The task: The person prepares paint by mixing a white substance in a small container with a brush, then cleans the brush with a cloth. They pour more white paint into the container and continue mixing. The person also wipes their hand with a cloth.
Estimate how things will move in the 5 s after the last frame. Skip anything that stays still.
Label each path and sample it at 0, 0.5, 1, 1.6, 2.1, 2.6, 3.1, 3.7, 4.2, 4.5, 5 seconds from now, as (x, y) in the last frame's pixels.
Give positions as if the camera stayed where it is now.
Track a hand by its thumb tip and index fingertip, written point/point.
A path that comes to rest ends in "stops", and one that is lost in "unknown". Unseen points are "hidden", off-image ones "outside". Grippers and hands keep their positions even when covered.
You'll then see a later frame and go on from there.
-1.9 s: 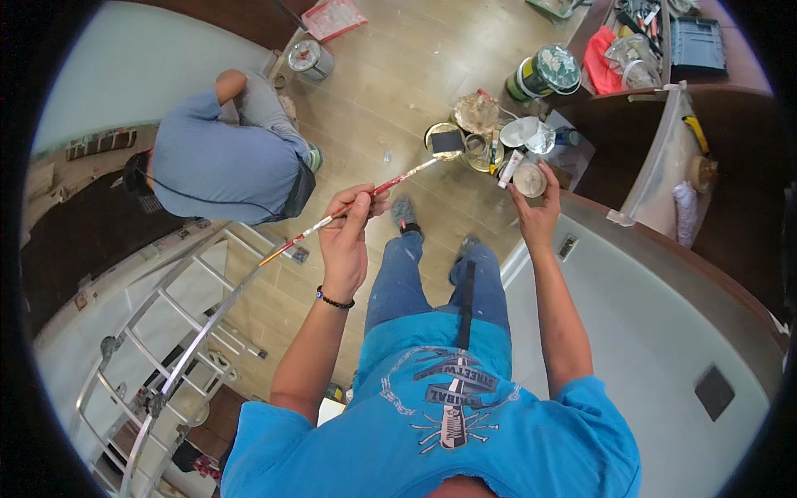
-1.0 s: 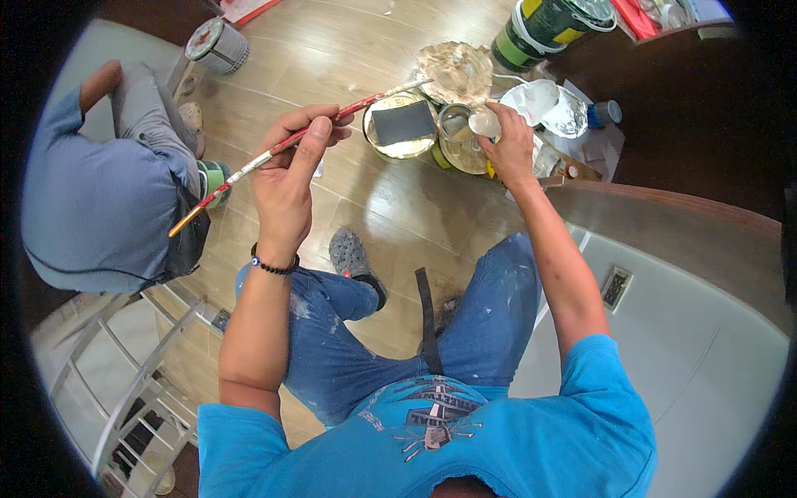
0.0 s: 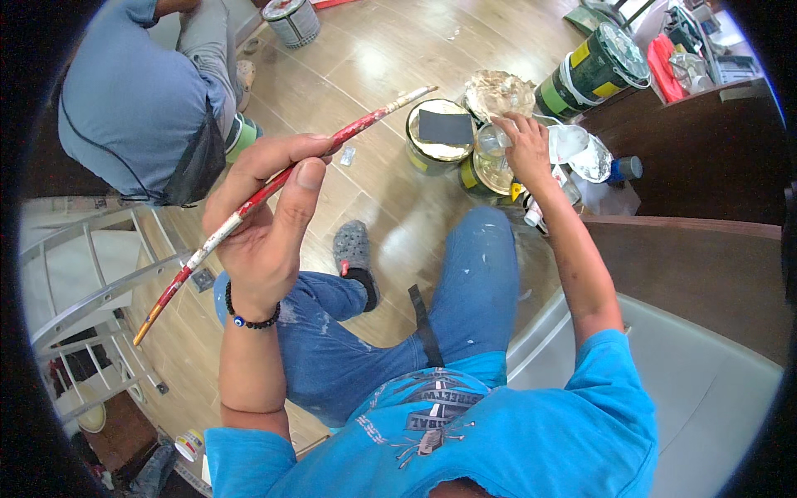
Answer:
thin red paintbrush: (269, 189) (297, 228) (316, 237) (303, 252) (309, 260) (305, 262) (297, 263) (299, 262) (308, 257) (310, 245) (309, 252)
small clear plastic cup: (496, 137) (492, 142) (496, 139) (497, 135) (495, 137) (496, 130) (494, 133) (507, 122) (505, 139) (457, 147) (442, 139)
left hand: (312, 169)/(315, 144) (352, 198)/(356, 173) (368, 209)/(372, 188) (380, 211)/(384, 185) (379, 222)/(383, 197) (376, 223)/(381, 198) (370, 223)/(374, 198) (366, 223)/(370, 199) (371, 221)/(375, 197) (367, 217)/(371, 196) (366, 222)/(369, 202)
right hand: (514, 141)/(494, 118) (511, 149)/(492, 128) (510, 152)/(503, 119) (493, 148)/(506, 115) (488, 142)/(506, 116) (489, 140)/(503, 112) (489, 141)/(500, 113) (496, 133)/(518, 110) (489, 157)/(513, 120) (447, 163)/(471, 134) (429, 152)/(457, 129)

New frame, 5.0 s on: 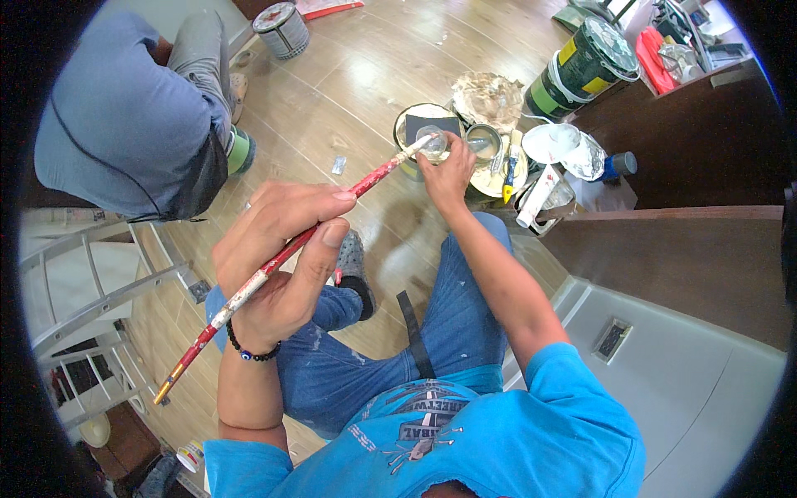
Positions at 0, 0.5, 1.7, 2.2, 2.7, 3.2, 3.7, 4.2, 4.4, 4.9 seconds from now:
thin red paintbrush: (283, 255) (283, 255) (309, 253) (328, 263) (323, 258) (315, 265) (312, 251) (292, 230) (294, 232) (297, 261)
small open metal tin: (482, 142) (482, 142) (472, 177) (461, 201) (458, 200) (453, 202) (461, 204) (470, 198) stops
left hand: (340, 224)/(341, 203) (343, 223)/(342, 201) (385, 223)/(382, 200) (408, 242)/(404, 231) (405, 234)/(400, 226) (399, 236)/(394, 229) (389, 227)/(383, 217) (357, 215)/(352, 209) (354, 220)/(350, 213) (358, 243)/(359, 230)
right hand: (419, 156)/(446, 133) (414, 159)/(452, 135) (461, 203)/(490, 141) (450, 232)/(481, 163) (446, 228)/(477, 161) (441, 229)/(473, 162) (448, 230)/(482, 163) (455, 225)/(492, 157) (456, 227)/(495, 157) (452, 224)/(489, 155)

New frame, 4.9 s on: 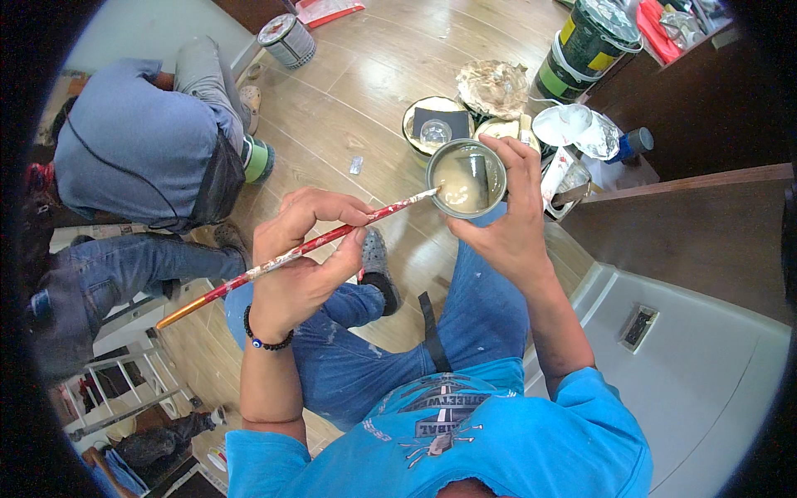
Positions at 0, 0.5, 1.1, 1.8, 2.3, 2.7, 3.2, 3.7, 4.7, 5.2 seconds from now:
thin red paintbrush: (299, 251) (288, 250) (295, 255) (292, 254) (299, 255) (294, 252) (302, 255) (288, 252) (269, 221) (267, 217)
small open metal tin: (467, 179) (469, 175) (466, 173) (470, 174) (471, 176) (472, 176) (472, 176) (471, 177) (463, 175) (529, 132)
left hand: (357, 232)/(355, 219) (348, 232)/(346, 217) (355, 230)/(353, 218) (357, 229)/(356, 217) (365, 233)/(362, 220) (359, 230)/(357, 221) (368, 230)/(365, 221) (359, 227)/(354, 221) (321, 193)/(315, 202) (311, 190)/(308, 196)

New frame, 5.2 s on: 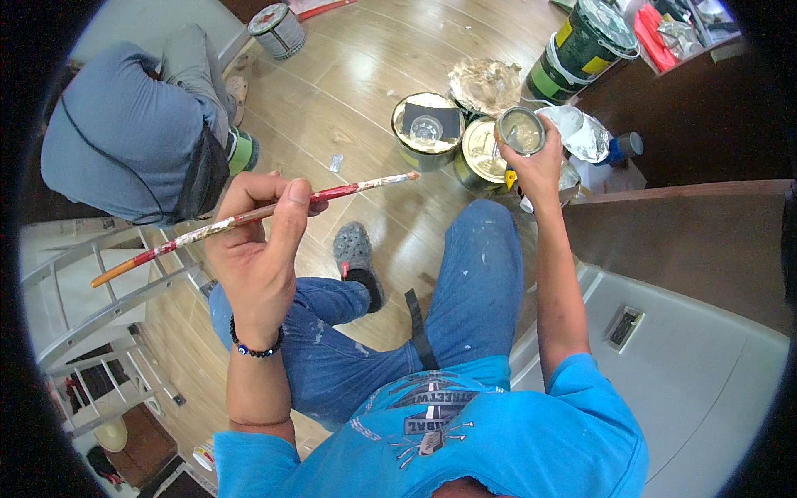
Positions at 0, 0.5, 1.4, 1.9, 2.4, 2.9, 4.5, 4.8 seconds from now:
thin red paintbrush: (254, 215) (256, 226) (202, 208) (180, 231) (190, 218) (214, 214) (233, 218) (248, 193)
small open metal tin: (521, 132) (483, 135) (478, 139) (485, 137) stops
stained beige cloth: (484, 86) (484, 86) (484, 86) (484, 86) (484, 86) (488, 88) (438, 210) (425, 220)
left hand: (301, 188)/(298, 194) (318, 199)/(312, 205) (219, 184)/(229, 174) (218, 158)/(233, 141) (228, 153)/(245, 135) (242, 181)/(253, 161) (293, 170)/(312, 147) (284, 152)/(314, 128)
right hand: (498, 144)/(539, 116) (472, 149)/(501, 120) (456, 149)/(480, 120) (362, 476)/(254, 436) (537, 180)/(549, 145) (515, 89)/(528, 90) (481, 195)/(466, 162) (462, 240)/(452, 244)

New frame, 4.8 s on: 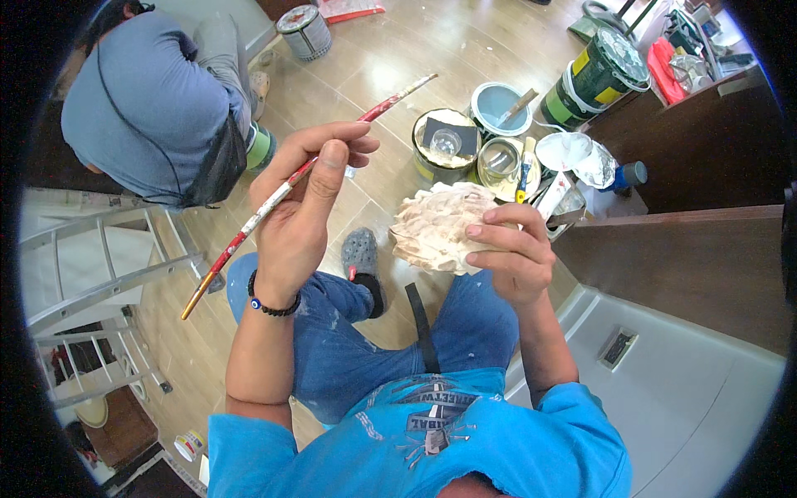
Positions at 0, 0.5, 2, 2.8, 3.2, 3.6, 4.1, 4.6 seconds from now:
thin red paintbrush: (294, 179) (401, 239) (392, 245) (413, 241) (449, 282) (376, 204) (357, 171) (405, 136)
stained beige cloth: (446, 228) (470, 228) (493, 204) (492, 205) (494, 221) (515, 209) (519, 208) (472, 228)
left hand: (337, 146)/(362, 129) (446, 243)/(450, 209) (432, 238)/(434, 230) (435, 249)/(445, 231) (446, 285)/(469, 272) (387, 197)/(397, 193) (334, 172)/(355, 159) (387, 132)/(389, 129)
right hand: (479, 248)/(471, 251) (502, 225)/(509, 233) (530, 208)/(519, 181) (534, 200)/(513, 172) (535, 202)/(506, 183) (551, 205)/(524, 180) (557, 212)/(532, 183) (510, 219)/(481, 201)

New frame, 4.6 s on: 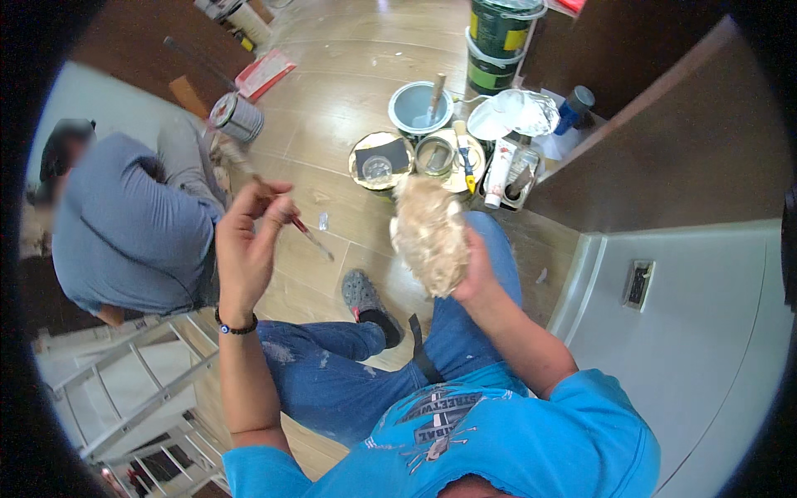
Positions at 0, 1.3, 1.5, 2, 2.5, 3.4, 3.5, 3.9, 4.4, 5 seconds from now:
thin red paintbrush: (281, 204) (325, 256) (367, 253) (376, 245) (376, 245) hidden hidden hidden hidden hidden
small clear plastic cup: (377, 169) (377, 169) (377, 169) (377, 169) (366, 185) (355, 248) (354, 245) (361, 239) (366, 245) (363, 237)
stained beige cloth: (430, 234) (429, 267) (436, 267) (450, 264) (445, 245) (382, 223) (374, 232) (389, 250) (399, 252) (399, 251)
left hand: (284, 200)/(288, 195) (322, 263)/(320, 258) (354, 264)/(353, 260) (385, 192)/(362, 162) (365, 207)/(365, 162) (357, 271)/(350, 215) (357, 270)/(350, 214) (368, 264)/(355, 202) (371, 265)/(375, 218) (369, 258)/(366, 200)
right hand: (456, 210)/(424, 206) (443, 240)/(426, 238) (453, 243)/(438, 240) (471, 241)/(455, 238) (455, 232)/(449, 226) (381, 274)/(362, 242) (383, 271)/(360, 240) (393, 259)/(367, 238) (408, 250)/(374, 218) (411, 242)/(379, 207)

